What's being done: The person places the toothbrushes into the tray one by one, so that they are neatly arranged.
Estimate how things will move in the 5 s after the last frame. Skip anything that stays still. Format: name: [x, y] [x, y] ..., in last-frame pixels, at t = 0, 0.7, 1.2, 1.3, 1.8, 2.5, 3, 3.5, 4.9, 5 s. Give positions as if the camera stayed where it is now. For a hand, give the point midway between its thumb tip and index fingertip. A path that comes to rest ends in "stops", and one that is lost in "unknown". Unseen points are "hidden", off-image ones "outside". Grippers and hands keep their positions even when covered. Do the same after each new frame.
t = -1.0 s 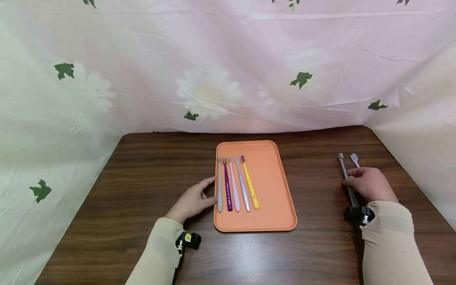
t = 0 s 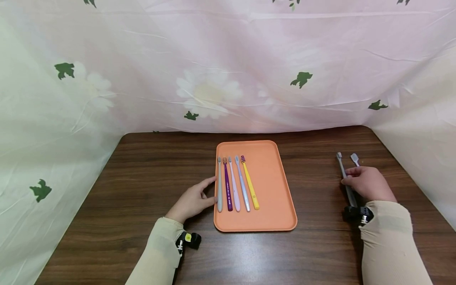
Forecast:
gray toothbrush: [346, 180] [343, 179] [340, 178] [340, 178] [338, 178] [337, 177] [336, 177] [336, 178] [332, 177] [331, 177]
right hand: [350, 179] [348, 178] [344, 177] [344, 177] [343, 177] [341, 177] [341, 177] [340, 177] [335, 176] [335, 176]

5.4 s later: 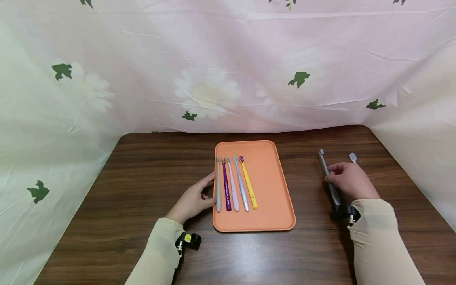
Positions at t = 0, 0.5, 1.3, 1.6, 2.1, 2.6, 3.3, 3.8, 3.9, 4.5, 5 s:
gray toothbrush: [329, 177] [328, 177] [326, 177] [326, 177] [324, 176] [322, 176] [320, 177] [317, 177] [318, 177] [315, 177] [313, 177]
right hand: [332, 176] [330, 176] [330, 176] [330, 176] [327, 175] [325, 175] [323, 176] [321, 176] [321, 176] [318, 175] [316, 176]

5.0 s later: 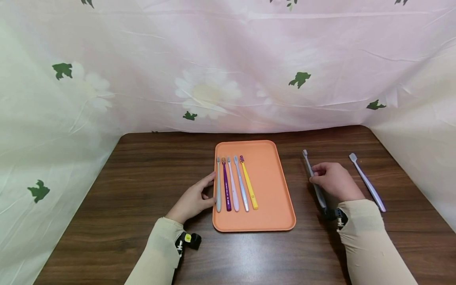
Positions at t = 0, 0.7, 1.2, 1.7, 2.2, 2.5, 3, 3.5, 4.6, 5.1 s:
gray toothbrush: [313, 177] [310, 178] [308, 178] [303, 179] [301, 178] [299, 178] [296, 177] [293, 178] [286, 180] [283, 181]
right hand: [316, 176] [312, 176] [310, 176] [306, 176] [304, 177] [301, 176] [298, 176] [295, 176] [287, 176] [284, 177]

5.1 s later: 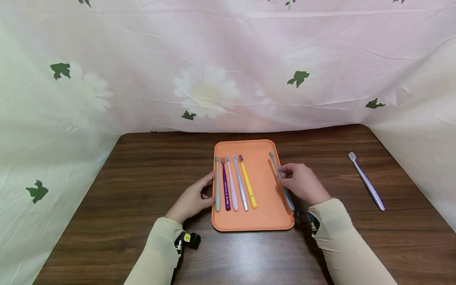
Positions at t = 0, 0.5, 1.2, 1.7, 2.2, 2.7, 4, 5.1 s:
gray toothbrush: [281, 180] [280, 180] [266, 188] [266, 188] [266, 188] [263, 188] [266, 186] [265, 178]
right hand: [283, 177] [281, 177] [278, 176] [271, 182] [266, 187] [264, 189] [267, 184] [268, 177]

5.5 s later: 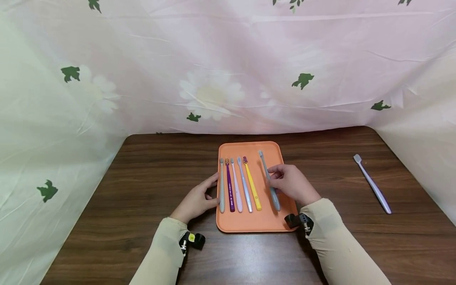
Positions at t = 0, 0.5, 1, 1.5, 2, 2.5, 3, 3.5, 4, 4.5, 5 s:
gray toothbrush: [269, 180] [267, 180] [265, 179] [262, 179] [262, 179] [261, 180] stops
right hand: [272, 179] [270, 178] [267, 179] [264, 178] [263, 178] [264, 178] [263, 179] [263, 179] [262, 180] stops

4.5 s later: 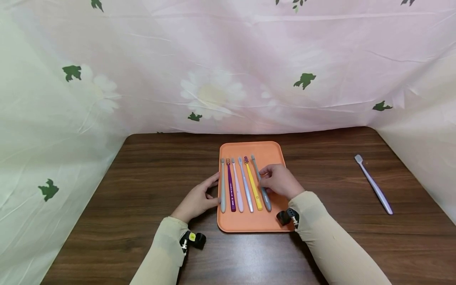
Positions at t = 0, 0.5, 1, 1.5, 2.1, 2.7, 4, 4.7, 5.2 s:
right hand: [263, 181] [262, 182] [262, 181] [262, 182] [264, 182] [269, 182] [275, 182] [277, 181] [279, 181]

